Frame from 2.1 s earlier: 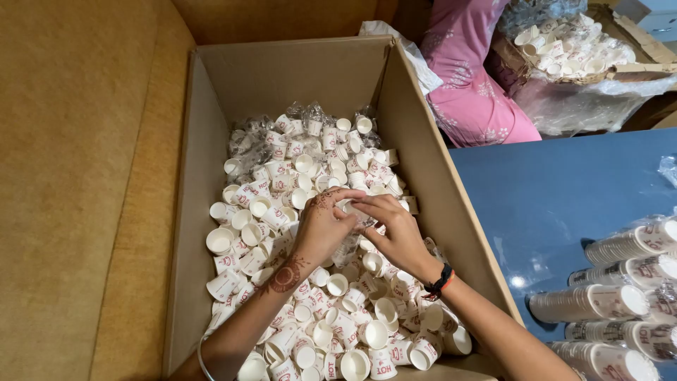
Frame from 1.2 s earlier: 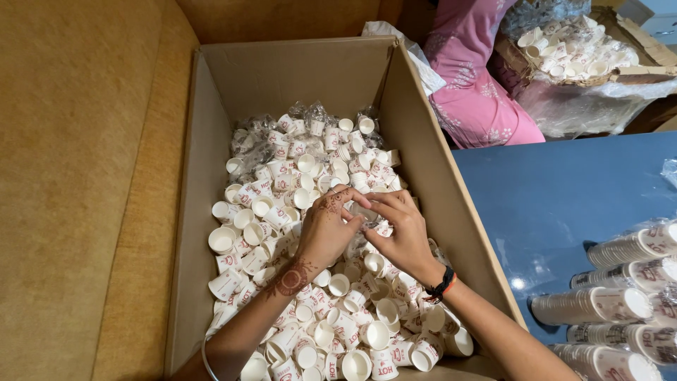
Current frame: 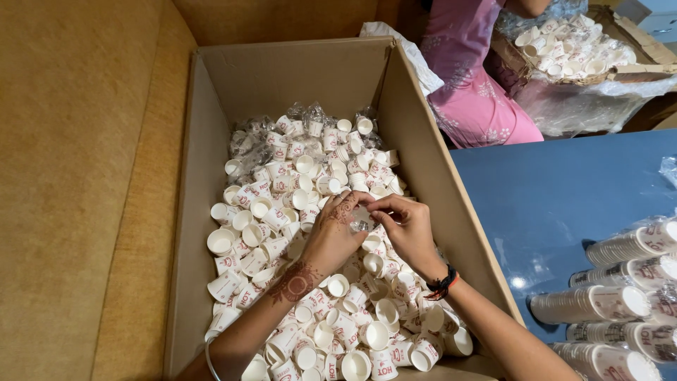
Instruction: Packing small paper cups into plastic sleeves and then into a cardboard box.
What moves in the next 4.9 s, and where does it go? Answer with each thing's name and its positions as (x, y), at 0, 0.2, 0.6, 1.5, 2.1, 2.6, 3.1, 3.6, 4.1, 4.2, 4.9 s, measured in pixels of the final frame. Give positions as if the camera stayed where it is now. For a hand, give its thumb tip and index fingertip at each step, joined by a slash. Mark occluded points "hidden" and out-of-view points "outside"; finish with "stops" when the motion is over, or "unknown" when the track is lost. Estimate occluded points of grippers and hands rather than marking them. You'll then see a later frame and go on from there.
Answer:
stack of paper cups in a plastic sleeve: (359, 224) (360, 226) (362, 234) (349, 242) (344, 255) (345, 258) (355, 271) (375, 211) outside outside (659, 379)
left hand: (365, 233)/(369, 202) (363, 237)/(365, 199) (359, 229)/(356, 215) (346, 208)/(345, 205) (364, 239)/(359, 216) (355, 229)/(356, 215) (364, 233)/(354, 228) (337, 186)/(342, 197) (372, 208)/(375, 208) (376, 214)/(380, 213) (376, 215)/(379, 214)
right hand: (376, 212)/(370, 207) (371, 212)/(371, 203) (376, 212)/(373, 199) (353, 236)/(352, 206) (359, 224)/(364, 233) (357, 227)/(361, 226) (358, 227)/(353, 196) (369, 243)/(365, 187) (636, 342)/outside outside (607, 379)/outside

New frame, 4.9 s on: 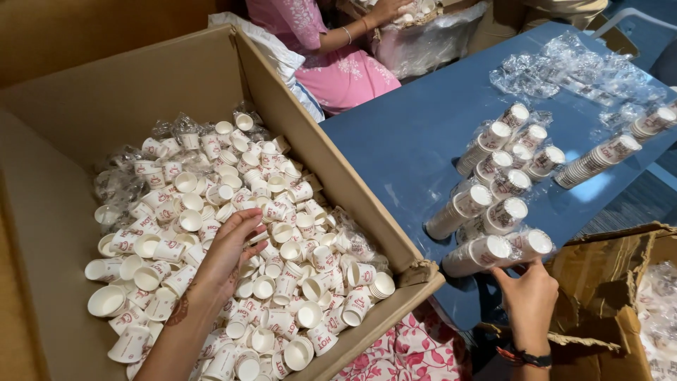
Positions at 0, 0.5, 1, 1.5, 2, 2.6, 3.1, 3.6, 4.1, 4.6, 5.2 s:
stack of nested white paper cups: hidden hidden hidden hidden hidden hidden hidden (278, 267) (273, 262) (253, 236) (248, 242)
left hand: (257, 218)/(262, 215) (246, 218)/(248, 211) (262, 259)/(262, 259) (250, 279)/(235, 270) (242, 303)/(217, 265) (237, 294)/(194, 260) (254, 292)/(224, 253) (286, 274)/(262, 250) (258, 251)/(259, 238) (248, 245)/(240, 239) (217, 230)/(226, 233)
right hand: (494, 265)/(521, 259) (369, 253)/(377, 215) (198, 373)/(163, 379) (298, 272)/(272, 252) (305, 310)/(275, 290) (288, 268)/(284, 232) (262, 257)/(271, 233) (257, 264)/(251, 253) (256, 238)/(252, 239) (244, 238)/(241, 229) (240, 245)/(232, 232)

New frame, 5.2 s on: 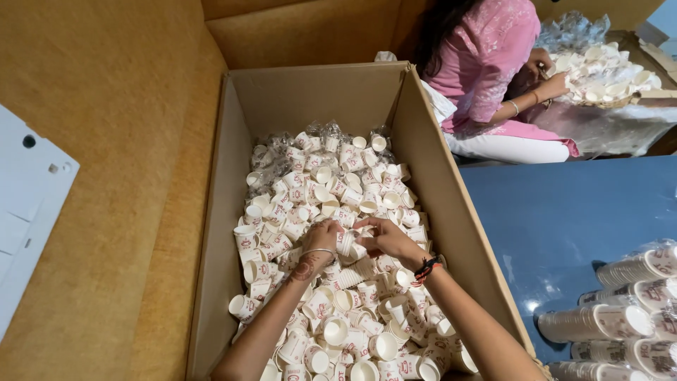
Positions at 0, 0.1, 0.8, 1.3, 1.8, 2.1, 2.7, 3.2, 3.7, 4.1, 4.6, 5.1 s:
stack of nested white paper cups: (347, 246) (351, 240) (339, 256) (351, 256) (354, 237) (356, 227) (353, 263) (382, 293) stops
bunch of clear printed plastic sleeves: (272, 165) (272, 165) (272, 165) (272, 165) (272, 165) (272, 165) (274, 151) (280, 141) (288, 152) (283, 122) (309, 188) (315, 202)
left hand: (337, 223)/(340, 230) (345, 224)/(344, 227) (352, 246)/(336, 242) (349, 241)/(329, 247) (363, 242)/(346, 224) (343, 215)/(347, 223) (292, 160)/(282, 153) (296, 149)/(286, 137) (309, 152)/(295, 168) (297, 117)/(284, 125) (315, 179)/(318, 184) (314, 204)/(312, 204)
right hand: (356, 244)/(352, 231) (360, 235)/(355, 222) (340, 283)/(353, 279) (366, 238)/(364, 248) (369, 227)/(366, 240) (351, 234)/(362, 207) (350, 252)/(336, 229) (350, 153)/(355, 146) (328, 151)/(332, 120) (335, 183)/(327, 176) (342, 188)/(327, 180) (394, 240)/(392, 229)

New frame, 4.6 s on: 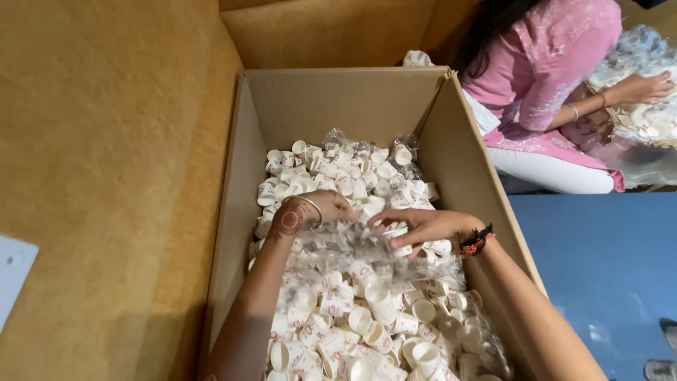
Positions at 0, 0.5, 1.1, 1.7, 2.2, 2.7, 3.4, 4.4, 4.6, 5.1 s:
stack of nested white paper cups: (431, 362) (431, 362) (405, 335) (382, 310) (378, 318) (376, 315) (376, 283) (379, 303) (375, 308) (373, 308)
bunch of clear printed plastic sleeves: (347, 246) (361, 304) (329, 321) stops
left hand: (349, 216)/(351, 221) (351, 262)/(346, 258) (367, 322)/(349, 304) (379, 336)/(369, 328) (384, 346)/(366, 337) (388, 341)/(362, 332) (405, 308)/(384, 266) (397, 306)/(396, 291) (399, 305)/(396, 295) (397, 300)/(391, 273)
right hand: (390, 247)/(368, 227) (448, 309)/(445, 292) (378, 340)/(383, 303) (398, 343)/(387, 300) (395, 348)/(382, 318) (386, 338)/(384, 314) (401, 315)/(395, 277) (435, 304)/(408, 280) (430, 297)/(393, 279) (401, 333)/(405, 275)

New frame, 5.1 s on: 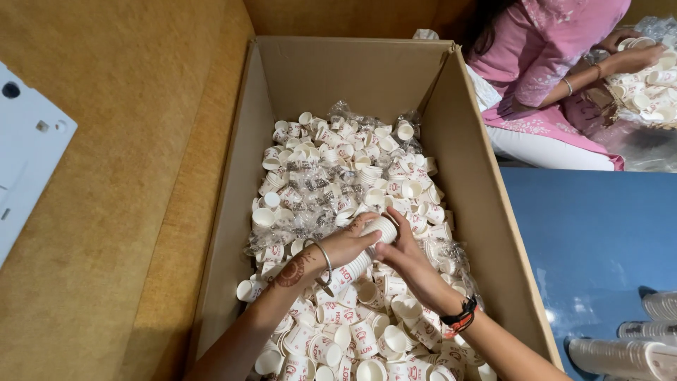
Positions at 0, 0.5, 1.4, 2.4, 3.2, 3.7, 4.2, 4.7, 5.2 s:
stack of nested white paper cups: (360, 254) (361, 248) (342, 238) (350, 252) (368, 241) (413, 208) (424, 201) (433, 197) (434, 198)
single clear plastic sleeve: hidden hidden hidden hidden (334, 223) (343, 229) (355, 233) (356, 244) (391, 260)
left hand: (379, 234)/(375, 215) (376, 230)/(360, 201) (363, 224)/(356, 195) (375, 247)/(373, 212) (384, 248)/(381, 208) (318, 237)/(309, 227) (330, 230)/(333, 229) (309, 215)/(308, 211) (352, 297)/(387, 273)
right hand: (379, 245)/(386, 209) (351, 289)/(395, 211) (371, 299)/(358, 285) (366, 270)/(383, 226) (359, 278)/(393, 210) (403, 228)/(454, 180) (414, 220)/(468, 177) (422, 214)/(479, 177) (423, 216)/(479, 176)

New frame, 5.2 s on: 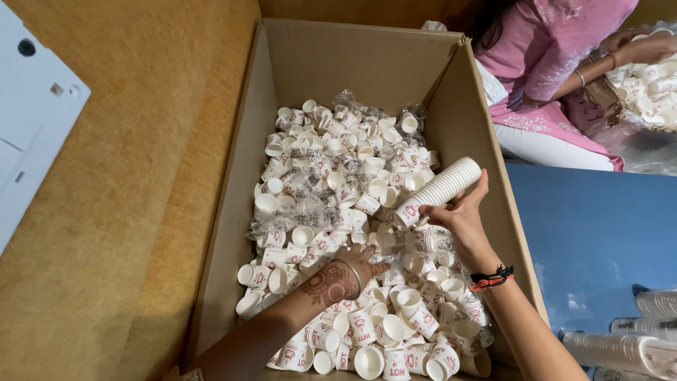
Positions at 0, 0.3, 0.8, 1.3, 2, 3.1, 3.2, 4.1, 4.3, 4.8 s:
stack of nested white paper cups: (439, 192) (434, 198) (425, 209) (428, 205) (433, 192) (451, 182) (452, 181) (451, 180) (450, 179) (436, 184)
single clear plastic sleeve: (391, 252) (381, 256) (384, 261) (386, 253) (387, 243) (377, 275) (384, 286) (391, 246) (391, 260) (389, 230)
left hand: (351, 288)/(386, 265) (352, 261)/(359, 255) (361, 276)/(356, 263) (386, 251)/(379, 251) (386, 225)/(376, 226) (383, 253)/(390, 246) (388, 264)/(401, 252) (383, 231)/(396, 229) (392, 240)/(402, 242) (388, 234)/(388, 203)
right hand: (427, 209)/(485, 172) (422, 212)/(480, 174) (413, 228)/(458, 178) (415, 224)/(462, 175) (426, 208)/(480, 172) (443, 201)/(500, 164) (444, 201)/(502, 164) (438, 200)/(500, 161) (439, 200)/(502, 160) (414, 214)/(492, 159)

